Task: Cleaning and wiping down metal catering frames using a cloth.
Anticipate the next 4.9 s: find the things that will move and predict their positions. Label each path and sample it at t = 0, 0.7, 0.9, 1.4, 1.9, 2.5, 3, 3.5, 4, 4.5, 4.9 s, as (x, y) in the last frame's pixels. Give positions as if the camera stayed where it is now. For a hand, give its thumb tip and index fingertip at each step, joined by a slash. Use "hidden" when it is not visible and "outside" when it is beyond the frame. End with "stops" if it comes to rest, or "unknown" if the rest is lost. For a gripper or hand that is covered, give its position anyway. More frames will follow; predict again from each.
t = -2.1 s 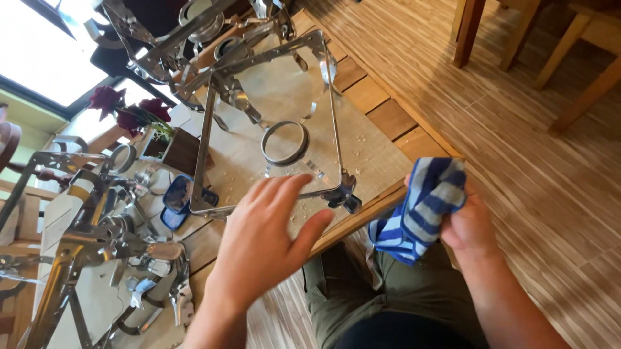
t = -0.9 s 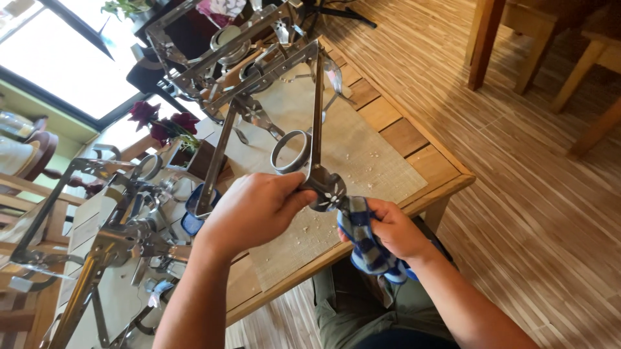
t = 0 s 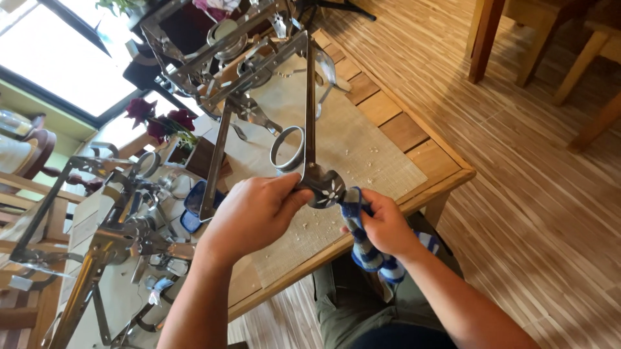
rectangular steel chafing dish frame: (271, 129) (262, 130) (263, 132) (267, 133) (268, 132) (271, 132) (287, 136) (294, 137) stops
blue striped cloth: (367, 238) (360, 238) (366, 241) (361, 237) (357, 233) (359, 234) (367, 235) (368, 235) (366, 235) (359, 221) (356, 220)
left hand: (312, 197)/(293, 200) (294, 200)/(281, 203) (294, 201)/(282, 204) (302, 204)/(291, 205) (299, 208)/(283, 212) (303, 208)/(286, 211) (329, 212)/(309, 213) (344, 206)/(332, 198) (339, 206)/(343, 198) (331, 205)/(342, 192) (331, 200)/(340, 194)
right hand: (351, 208)/(346, 208) (338, 201)/(330, 206) (347, 206)/(339, 213) (339, 193)/(333, 185) (328, 201)/(323, 195) (330, 187)/(322, 196) (345, 195)/(337, 198) (350, 197)/(344, 191) (353, 189)/(347, 188) (342, 206)/(358, 186) (348, 210)/(357, 180)

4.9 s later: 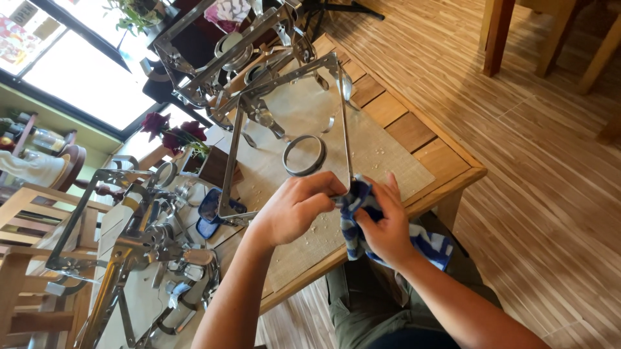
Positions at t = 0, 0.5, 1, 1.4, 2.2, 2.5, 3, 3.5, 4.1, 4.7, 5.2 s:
rectangular steel chafing dish frame: (291, 141) (292, 140) (292, 140) (291, 142) (279, 142) (283, 149) (273, 159) (282, 158) (295, 155) (279, 154) (278, 152)
blue striped cloth: (359, 219) (357, 216) (354, 215) (353, 219) (403, 227) (429, 204) (345, 237) (348, 202) (346, 206) (367, 193) (366, 205)
left hand: (329, 202)/(339, 195) (330, 204)/(341, 195) (332, 203)/(343, 194) (338, 205)/(343, 198) (306, 207)/(308, 200) (311, 229)/(312, 221) (335, 228)/(320, 237) (327, 218)/(320, 241) (334, 229)/(326, 252) (309, 259)/(294, 270) (255, 248)/(237, 255)
right hand: (351, 209)/(359, 179) (355, 206)/(374, 165) (353, 205)/(377, 163) (352, 210)/(377, 168) (399, 190)/(392, 199) (438, 168)/(416, 179) (328, 187)/(318, 192) (332, 120)/(329, 124) (338, 140)/(332, 144) (372, 120)/(370, 115) (373, 142)/(360, 146)

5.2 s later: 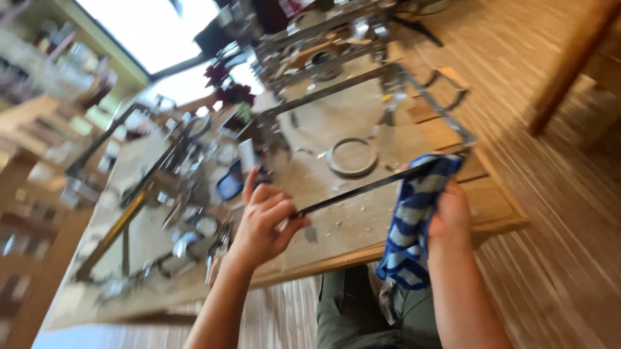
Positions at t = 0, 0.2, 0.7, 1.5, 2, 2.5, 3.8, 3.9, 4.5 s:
blue striped cloth: (415, 218) (408, 215) (338, 250) (327, 254) (400, 278) (419, 279) outside outside (587, 325)
left hand: (308, 220)/(291, 221) (303, 220)/(287, 216) (297, 197)/(288, 199) (293, 194)/(288, 193) (369, 272)/(364, 268) (402, 281)/(394, 266) (421, 278)/(418, 273) (448, 270)/(445, 259) (471, 296)/(471, 294)
right hand: (443, 162)/(430, 161) (442, 156)/(431, 155) (296, 219)/(308, 219) (316, 232)/(317, 227) (400, 251)/(402, 237) (420, 260)/(425, 252) (524, 294)/(492, 281) (548, 306)/(514, 290) (618, 312)/(571, 293)

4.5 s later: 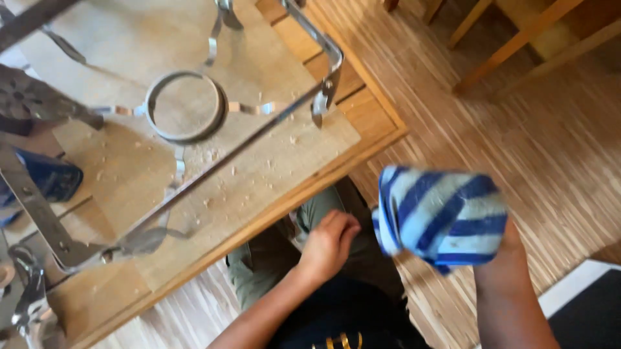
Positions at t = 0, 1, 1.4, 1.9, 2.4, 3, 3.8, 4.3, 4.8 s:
rectangular steel chafing dish frame: (175, 92) (175, 92) (161, 74) (164, 79) (165, 80) (162, 69) stops
blue striped cloth: (441, 215) (327, 214) (292, 183) (269, 160) (277, 160) (246, 176) (230, 199) (271, 155) (232, 185)
left hand: (351, 225)/(351, 222) (274, 251)/(265, 221) (161, 209)/(133, 216) (169, 205)/(142, 247) (170, 204)/(141, 244) (174, 195)/(146, 240) stops
right hand: (463, 198)/(429, 189) (353, 184)/(313, 190) (319, 151)/(291, 142) (289, 114)/(258, 108) (272, 98)/(258, 104) (248, 131)/(225, 137) (210, 163)/(199, 176) (302, 99)/(274, 100) (204, 158)/(206, 165)

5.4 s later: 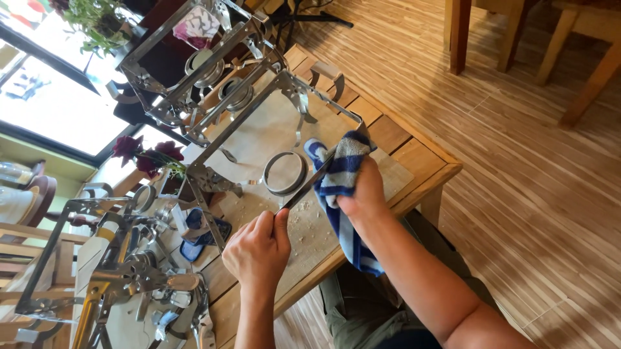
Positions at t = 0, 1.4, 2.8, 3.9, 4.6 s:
rectangular steel chafing dish frame: (278, 155) (264, 158) (181, 215) stops
blue striped cloth: (343, 186) (341, 184) (387, 198) (288, 276) (334, 255)
small blue tub of cleaning powder: (204, 227) (204, 227) (204, 227) (280, 302) (319, 277)
left hand: (284, 207)/(271, 234) (283, 205)/(270, 230) (198, 223)/(145, 248) (282, 313)/(222, 301) (328, 299)/(280, 258)
right hand: (351, 149)/(343, 152) (345, 136)/(338, 135) (424, 172)/(402, 180) (291, 276)/(285, 265) (342, 278)/(337, 267)

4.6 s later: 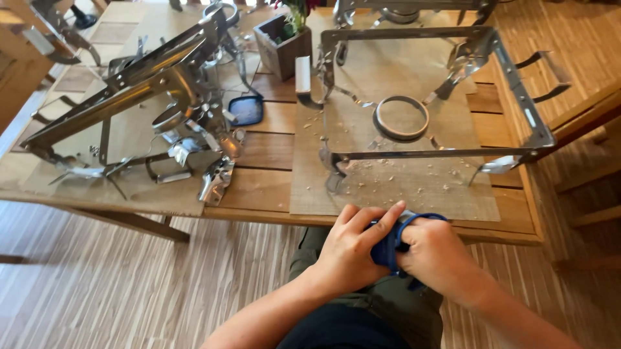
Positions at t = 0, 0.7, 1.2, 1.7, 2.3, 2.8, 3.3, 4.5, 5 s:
rectangular steel chafing dish frame: (412, 100) (412, 100) (412, 100) (412, 100) (430, 105) (455, 94) (452, 92) (469, 96) (478, 99)
blue striped cloth: (408, 238) (414, 234) (411, 227) (416, 216) (410, 206) (405, 194) (408, 192) stops
small blue tub of cleaning powder: (390, 242) (391, 237) (318, 208) (286, 180) stops
left hand: (386, 265)/(403, 204) (390, 263)/(405, 201) (343, 230)/(311, 180) (319, 213)/(254, 176) (343, 156)/(342, 163) (365, 129)/(366, 151) (363, 115)/(372, 132) stops
right hand: (396, 259)/(402, 248) (397, 243)/(399, 233) (452, 198)/(442, 195) (448, 183)/(453, 179) (440, 168)/(452, 167) (438, 135)/(450, 135) (462, 124)/(465, 125) (455, 126)/(457, 126) (440, 129)/(450, 127)

